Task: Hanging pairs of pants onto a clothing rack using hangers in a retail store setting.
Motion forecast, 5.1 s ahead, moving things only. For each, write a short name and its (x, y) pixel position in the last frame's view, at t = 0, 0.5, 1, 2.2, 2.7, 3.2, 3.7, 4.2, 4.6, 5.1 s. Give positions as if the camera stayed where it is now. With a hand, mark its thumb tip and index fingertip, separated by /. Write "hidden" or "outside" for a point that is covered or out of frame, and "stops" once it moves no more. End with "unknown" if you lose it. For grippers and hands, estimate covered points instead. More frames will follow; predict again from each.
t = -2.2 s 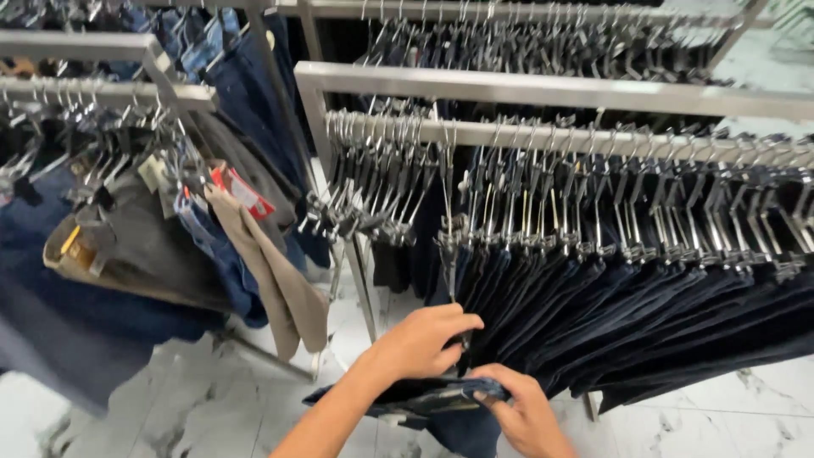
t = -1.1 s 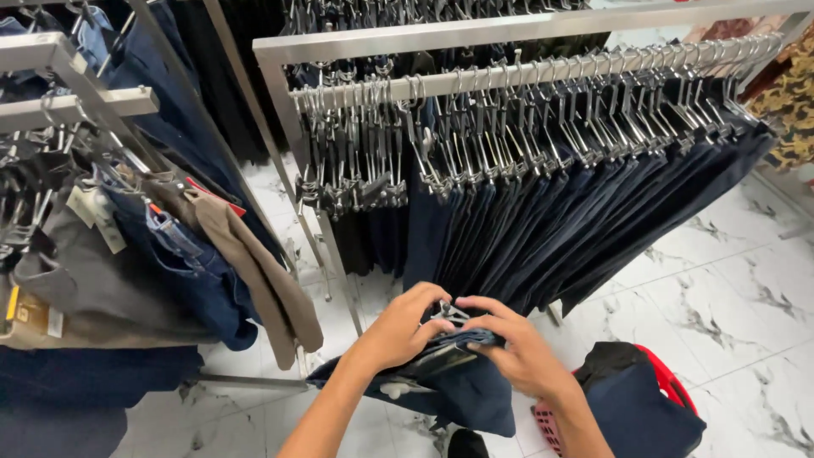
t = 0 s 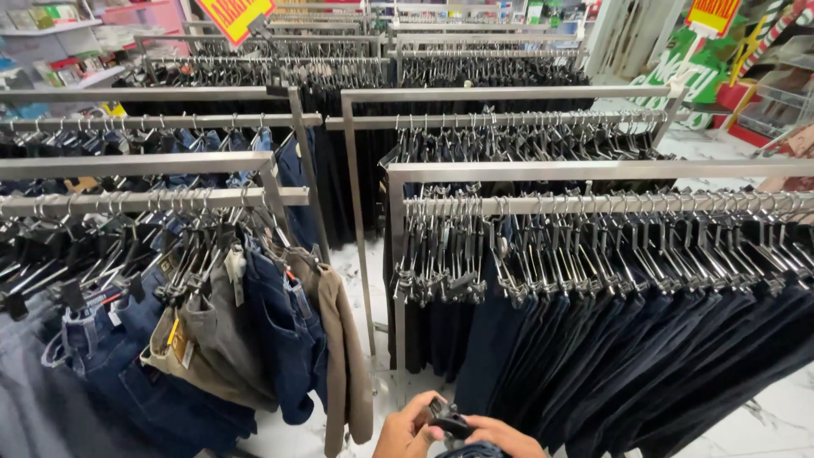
dark navy pants with tags: (473, 452) (471, 444) (460, 440) (493, 421) (533, 403) (541, 385) (511, 394) (502, 399) (508, 410) (531, 420)
metal clip hanger: (426, 430) (415, 425) (422, 422) (443, 387) (474, 371) (476, 376) (448, 358) (420, 345) (428, 350) (453, 359)
left hand: (443, 421)/(447, 408) (448, 432)/(454, 391) (442, 426)/(445, 426) (446, 389)/(453, 372) (468, 372)/(475, 357) (554, 348)/(543, 333) (498, 326)/(490, 314) (493, 334)/(490, 329) (512, 333)/(506, 324) (525, 340)/(520, 329)
right hand: (482, 454)/(465, 445) (470, 446)/(455, 447) (463, 440)/(441, 445) (523, 389)/(515, 382) (553, 366)/(544, 362) (551, 378)/(531, 357) (533, 361)/(527, 357) (510, 355)/(508, 341) (515, 348)/(512, 332) (535, 357)/(524, 331)

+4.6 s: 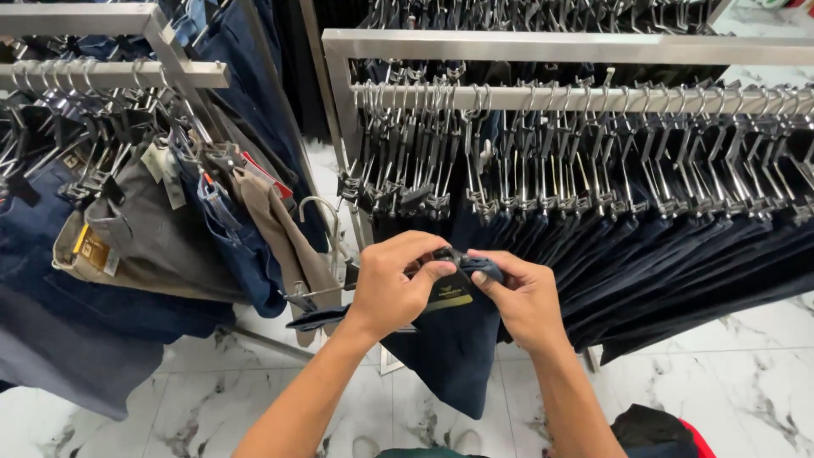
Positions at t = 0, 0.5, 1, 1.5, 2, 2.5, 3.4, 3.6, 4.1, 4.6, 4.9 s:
dark navy pants with tags: (445, 341) (471, 352) (485, 356) (487, 348) (472, 339) (472, 341) (459, 327) (465, 330) (455, 343) (439, 346) (438, 348)
metal clip hanger: (356, 276) (388, 286) (399, 288) (402, 295) (443, 272) (496, 268) (503, 275) (507, 275) (537, 316) (509, 312) (523, 315)
left hand: (459, 260)/(453, 249) (476, 267)/(473, 254) (479, 272)/(479, 260) (488, 282)/(481, 264) (384, 311)/(334, 270) (386, 283)/(394, 277) (405, 278)/(399, 248) (413, 279)/(404, 253) (459, 307)/(460, 287) (410, 300)/(415, 300) (416, 308)/(420, 307)
right hand: (467, 273)/(467, 255) (489, 284)/(482, 254) (487, 285)/(493, 261) (485, 305)/(493, 270) (529, 297)/(534, 281) (600, 293)/(589, 280) (589, 297)/(582, 285) (591, 300)/(590, 286) (459, 311)/(461, 275) (453, 302)/(449, 286) (459, 311)/(457, 296)

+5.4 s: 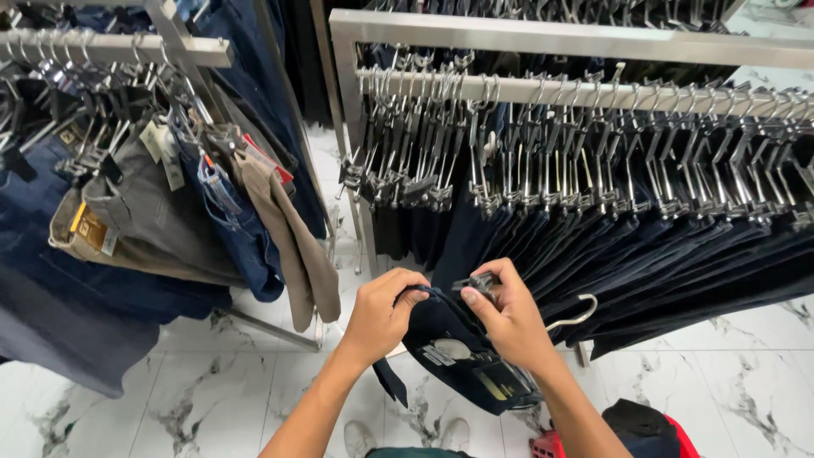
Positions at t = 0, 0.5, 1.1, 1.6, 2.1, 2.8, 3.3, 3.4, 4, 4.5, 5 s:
dark navy pants with tags: (452, 352) (456, 327) (449, 335) (456, 343) (460, 327) (468, 320) (454, 315) (453, 316) (431, 329) (419, 324) (423, 319)
metal clip hanger: (528, 333) (534, 316) (539, 300) (548, 306) (524, 288) (449, 269) (437, 253) (432, 252) (395, 263) (368, 259) (378, 260)
left hand: (427, 285)/(430, 289) (428, 289)/(433, 289) (443, 291)/(446, 291) (465, 303)/(460, 278) (445, 292)/(434, 273) (453, 277)/(446, 266) (448, 257)/(433, 245) (443, 255)/(428, 245) (407, 267)/(392, 260) (377, 260)/(363, 255) (393, 262)/(376, 255)
right hand: (467, 293)/(472, 279) (481, 295)/(474, 279) (457, 299)/(456, 283) (461, 304)/(461, 275) (520, 301)/(527, 290) (536, 275)/(545, 281) (519, 307)/(538, 291) (510, 310)/(525, 287) (448, 350)/(455, 316) (452, 371)/(451, 335) (451, 371)/(450, 339)

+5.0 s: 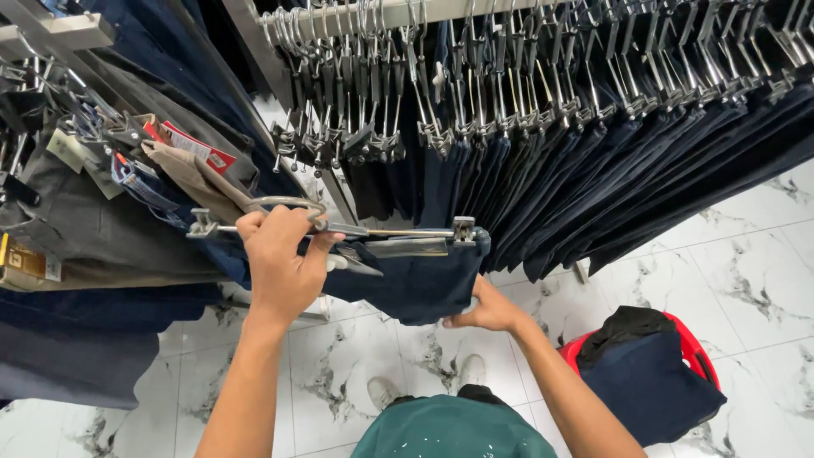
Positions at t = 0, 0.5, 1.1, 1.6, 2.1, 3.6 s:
dark navy pants with tags: (401, 277) (398, 278) (390, 286) (385, 295) (376, 289) (369, 293)
metal clip hanger: (331, 229) (327, 222) (331, 229) (342, 243) (318, 242) (313, 237)
left hand: (347, 228)/(329, 225) (343, 219)/(324, 216) (347, 236)/(326, 230) (347, 240)/(342, 240) (322, 239)/(315, 242) (321, 235)/(312, 234)
right hand: (443, 320)/(437, 290) (443, 296)/(442, 268) (438, 298)/(435, 277) (429, 291)/(423, 272) (418, 284)/(414, 278) (421, 315)/(415, 295)

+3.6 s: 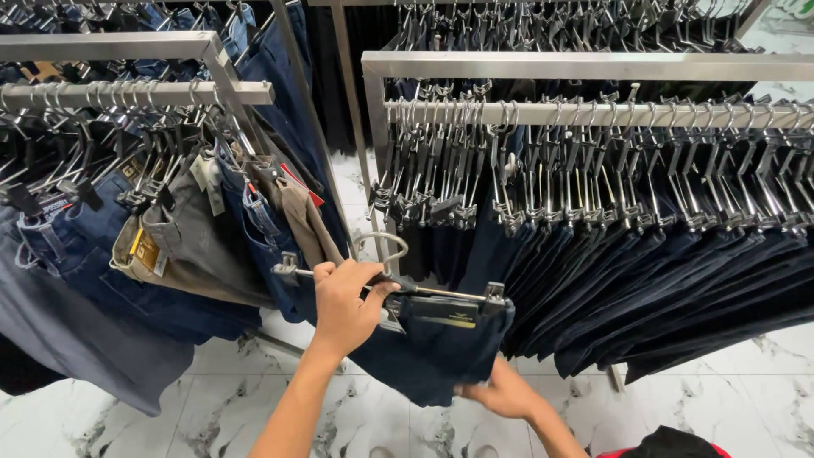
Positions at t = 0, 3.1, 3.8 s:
dark navy pants with tags: (420, 346) (422, 356) (431, 362)
left hand: (395, 281)/(387, 279) (390, 290)/(379, 287) (373, 281)/(363, 279)
right hand: (460, 381)/(456, 360) (462, 384)/(470, 377) (474, 401)/(490, 394)

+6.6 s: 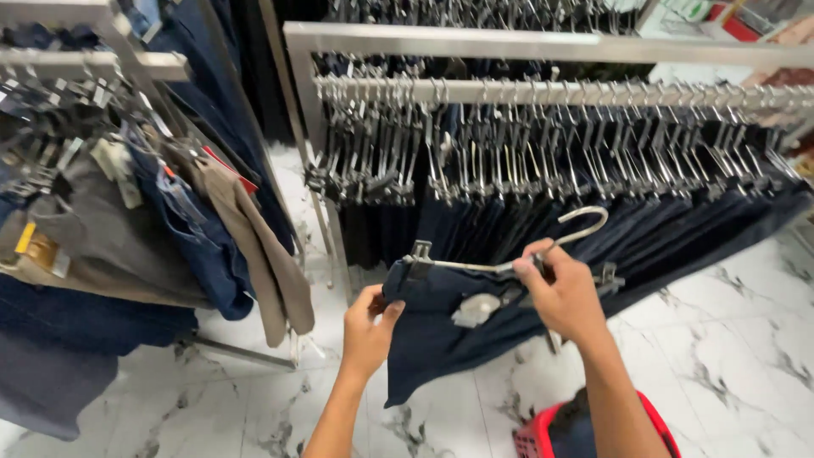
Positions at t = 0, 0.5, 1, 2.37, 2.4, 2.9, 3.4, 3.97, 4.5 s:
dark navy pants with tags: (458, 324) (496, 320) (514, 330) (476, 326) (475, 326) (476, 335) (441, 326) (461, 330) (495, 369)
metal clip hanger: (528, 265) (587, 269) (632, 270) (582, 275) (583, 274) (582, 274) (532, 298) (545, 291) (534, 317)
left hand: (397, 301)/(391, 293) (424, 315)/(436, 322) (439, 354)/(445, 364) (405, 372)/(407, 371) (402, 371)/(404, 372) (409, 356)/(401, 372) (379, 337)/(378, 336) (394, 360)/(387, 360) (385, 388)/(387, 378)
right hand: (520, 262)/(526, 264) (582, 255)/(585, 264) (641, 254)/(635, 263) (585, 263)/(583, 278) (586, 261)/(584, 277) (582, 263)/(581, 276) (523, 307)/(516, 298) (540, 299)/(535, 290) (536, 322)/(531, 307)

